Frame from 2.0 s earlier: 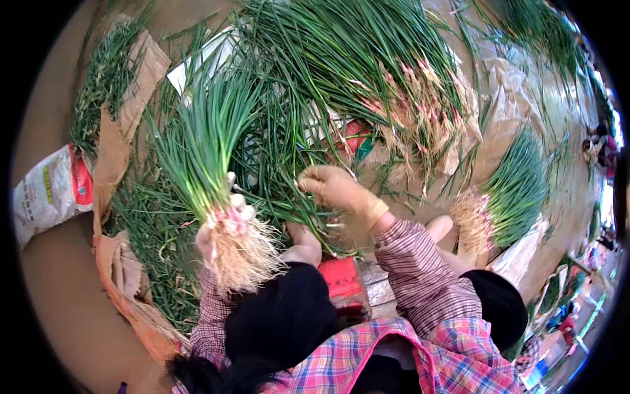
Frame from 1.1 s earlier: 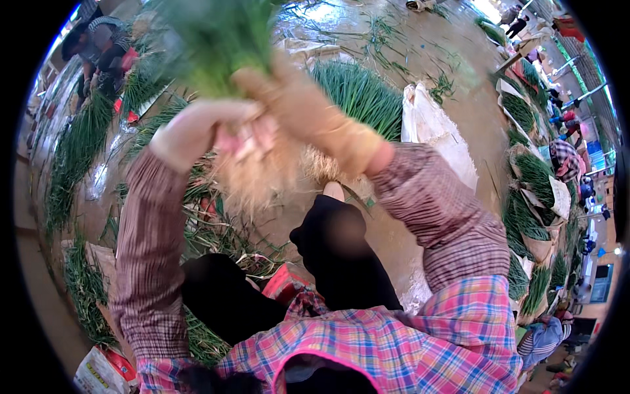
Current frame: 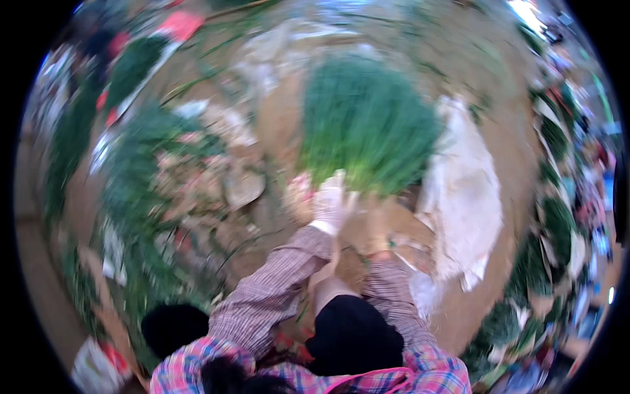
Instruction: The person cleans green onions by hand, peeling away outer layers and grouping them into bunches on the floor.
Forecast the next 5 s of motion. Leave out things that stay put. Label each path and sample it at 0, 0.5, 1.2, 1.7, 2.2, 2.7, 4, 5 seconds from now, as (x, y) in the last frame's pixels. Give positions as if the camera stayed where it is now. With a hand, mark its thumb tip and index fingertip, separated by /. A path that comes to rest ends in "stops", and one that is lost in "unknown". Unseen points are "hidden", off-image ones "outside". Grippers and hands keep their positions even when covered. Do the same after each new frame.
bunch of green onions: hidden hidden hidden (169, 263) (173, 271) (170, 268) (130, 324) (163, 278)
left hand: (356, 192)/(341, 170) (207, 277)/(212, 262) (185, 301)/(184, 301) (181, 268)/(190, 267) (182, 286)/(197, 287) (184, 270)/(187, 264) (139, 345)/(139, 339) (178, 281)/(179, 276)
right hand: (373, 197)/(382, 191) (321, 207)/(321, 197) (179, 226)/(183, 222) (176, 256)/(176, 245) (178, 265)/(182, 271) (180, 261)/(182, 259) (173, 231)/(175, 227) (181, 270)/(184, 265)

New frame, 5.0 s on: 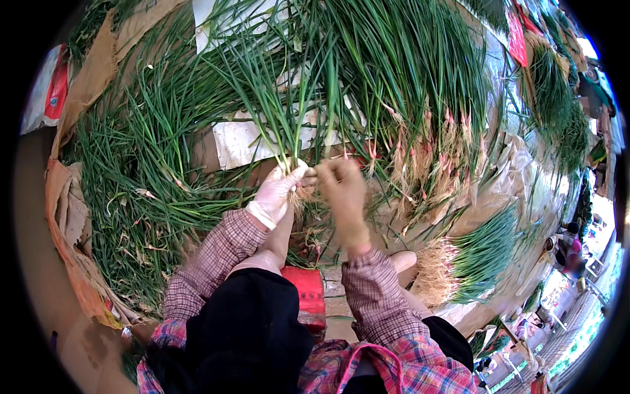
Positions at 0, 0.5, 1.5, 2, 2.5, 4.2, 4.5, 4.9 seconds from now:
bunch of green onions: (281, 133) (284, 132) (287, 117) (229, 111) (273, 122) (299, 127) (260, 142) (223, 157)
left hand: (301, 166)/(307, 162) (297, 171)/(304, 170) (267, 163)/(274, 174) (263, 170)/(282, 168) (300, 163)/(303, 161) (306, 168)/(316, 170) (253, 199)/(269, 176) (277, 196)/(289, 190)
right hand: (323, 167)/(330, 166) (324, 143)/(318, 141) (281, 143)/(284, 138) (333, 143)/(341, 149) (327, 135)/(333, 137) (320, 151)/(314, 147) (342, 173)/(343, 172) (369, 189)/(368, 191)

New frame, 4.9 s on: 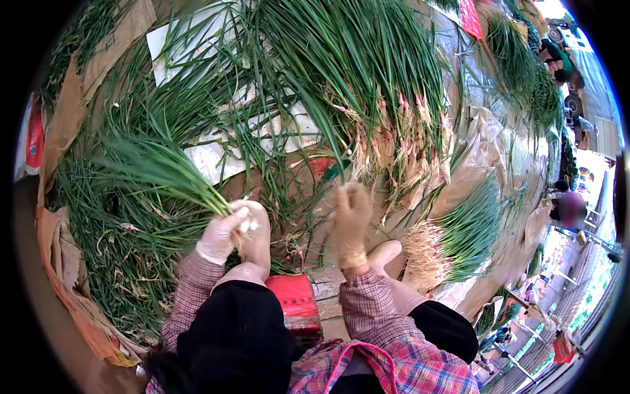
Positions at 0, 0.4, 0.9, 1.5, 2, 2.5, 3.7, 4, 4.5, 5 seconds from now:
bunch of green onions: (192, 182) (230, 169) (172, 182) (218, 166) (227, 160) (198, 151) (251, 136) (256, 141) (257, 139) (203, 143)
left hand: (248, 211)/(259, 203) (258, 210)/(262, 209) (200, 226)/(202, 227) (227, 210)/(236, 192) (264, 197)/(263, 191) (245, 177)/(249, 167) (280, 183)/(280, 174) (283, 178)/(287, 168) (281, 177)/(287, 178) (223, 177)/(238, 156)
right hand: (337, 189)/(337, 191) (257, 182)/(257, 184) (285, 171)/(285, 179) (282, 167)/(282, 166) (269, 157)/(268, 157) (307, 116)/(310, 117) (378, 135)/(383, 135) (312, 164)/(315, 164) (302, 144)/(289, 153) (326, 151)/(329, 148)

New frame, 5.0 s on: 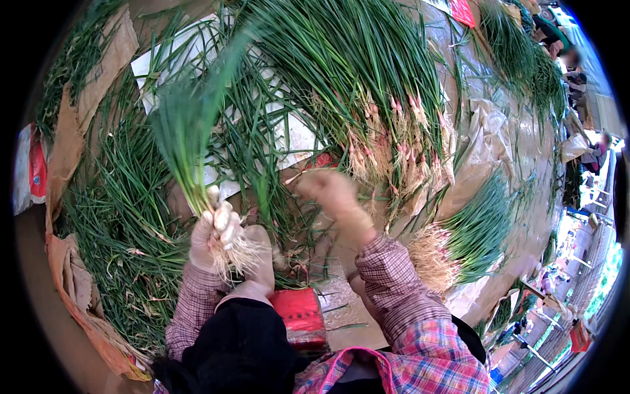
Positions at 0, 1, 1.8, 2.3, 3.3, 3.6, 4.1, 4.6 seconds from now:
bunch of green onions: (192, 172) (245, 148) (253, 153) (251, 152) (218, 162) (216, 161) (242, 158) (237, 158)
left hand: (215, 204)/(228, 182) (290, 183)/(290, 172) (277, 184)/(286, 185) (287, 182)/(289, 174) (257, 188)/(256, 180) (252, 197)/(252, 188) (281, 192)/(280, 188) (268, 199)/(270, 190)
right hand: (320, 164)/(324, 160) (327, 134)/(333, 134) (300, 160)/(299, 157) (325, 144)/(325, 148) (268, 140)/(268, 144) (272, 151)/(268, 152) (274, 163)/(277, 165) (271, 170)/(272, 169)

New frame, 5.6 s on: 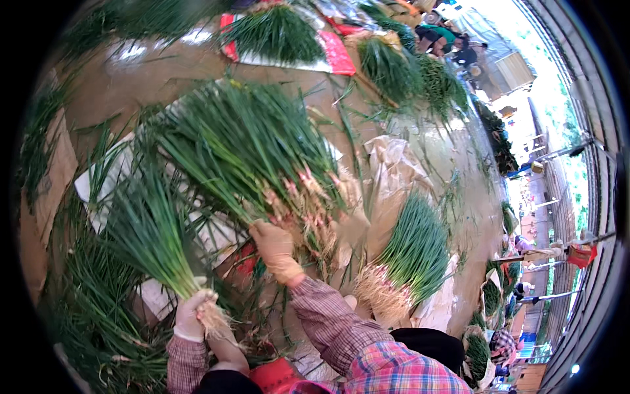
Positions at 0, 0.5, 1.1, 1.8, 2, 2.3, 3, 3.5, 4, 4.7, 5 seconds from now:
bunch of green onions: (165, 256) (184, 264) (188, 258) (188, 263) (187, 264) (183, 265) (188, 267) (159, 263) (187, 265) (192, 265) (195, 263)
left hand: (205, 293)/(204, 282) (224, 298)/(224, 288) (221, 293)/(220, 279) (226, 289)/(224, 282) (225, 290)/(222, 284) (221, 284)/(220, 280) (223, 290)/(224, 287) (192, 292)/(193, 266) (227, 287)/(226, 281) (237, 296)/(234, 294) (232, 297)/(233, 292)
right hand: (252, 230)/(259, 227) (222, 259)/(218, 262) (254, 232)/(260, 230) (226, 276)/(224, 277) (226, 259)/(222, 259) (243, 255)/(237, 253) (230, 258)/(227, 261) (254, 197)/(257, 195) (225, 262)/(226, 261) (227, 257)/(231, 254) (245, 251)/(242, 252)

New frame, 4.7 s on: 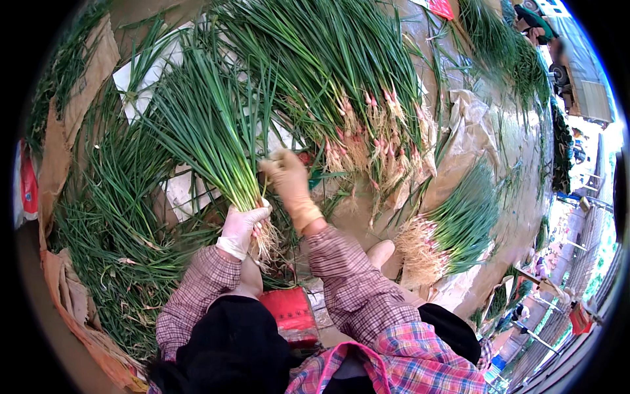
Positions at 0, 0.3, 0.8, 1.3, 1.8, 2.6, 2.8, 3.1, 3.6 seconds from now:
bunch of green onions: (228, 165) (232, 163) (220, 160) (237, 159) (234, 168) (220, 178) (211, 164) (224, 168) (167, 174)
left hand: (272, 208)/(270, 205) (267, 208)/(269, 203) (266, 194)/(268, 182) (272, 206)/(274, 201) (266, 212)/(271, 197) (247, 227)/(251, 219) (236, 208)/(241, 186) (251, 213)/(254, 199) (191, 199)/(194, 184)
right hand: (272, 162)/(277, 159) (294, 159)/(290, 161) (322, 168)/(326, 170) (290, 156)/(285, 158) (356, 173)/(357, 175) (292, 187)/(288, 191) (299, 158)/(294, 161) (260, 178)/(263, 187) (290, 189)/(292, 186)

